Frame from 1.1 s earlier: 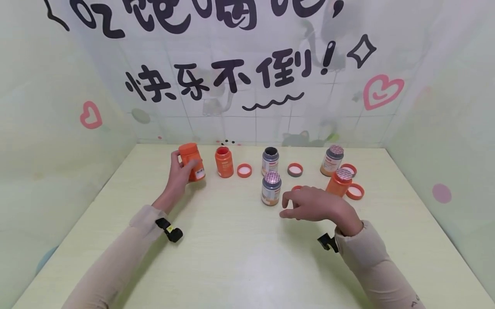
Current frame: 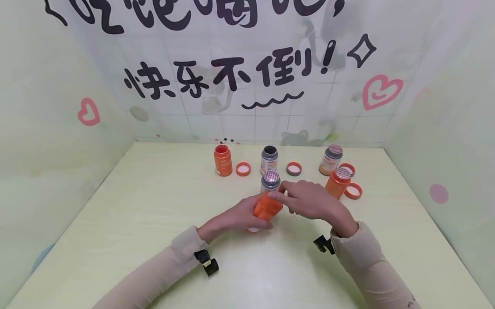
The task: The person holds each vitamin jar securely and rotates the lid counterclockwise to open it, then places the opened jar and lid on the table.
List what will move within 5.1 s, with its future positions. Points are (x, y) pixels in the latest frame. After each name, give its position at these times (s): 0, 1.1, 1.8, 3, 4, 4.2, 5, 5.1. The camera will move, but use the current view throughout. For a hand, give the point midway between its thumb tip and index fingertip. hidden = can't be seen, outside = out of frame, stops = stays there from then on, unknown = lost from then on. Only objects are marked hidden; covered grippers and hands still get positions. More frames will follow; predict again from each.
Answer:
orange jar lid: (273, 200) (284, 205) stops
right hand: (267, 200) (275, 213) stops

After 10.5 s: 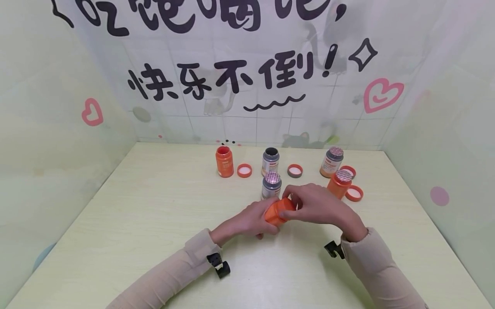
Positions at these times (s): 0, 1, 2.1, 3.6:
orange vitamin jar: (272, 215) (273, 215) (273, 215) (220, 183)
orange jar lid: (288, 206) (288, 207) (289, 205) (265, 185)
left hand: (275, 220) (276, 219) (275, 220) (221, 179)
right hand: (275, 210) (275, 211) (275, 210) (253, 185)

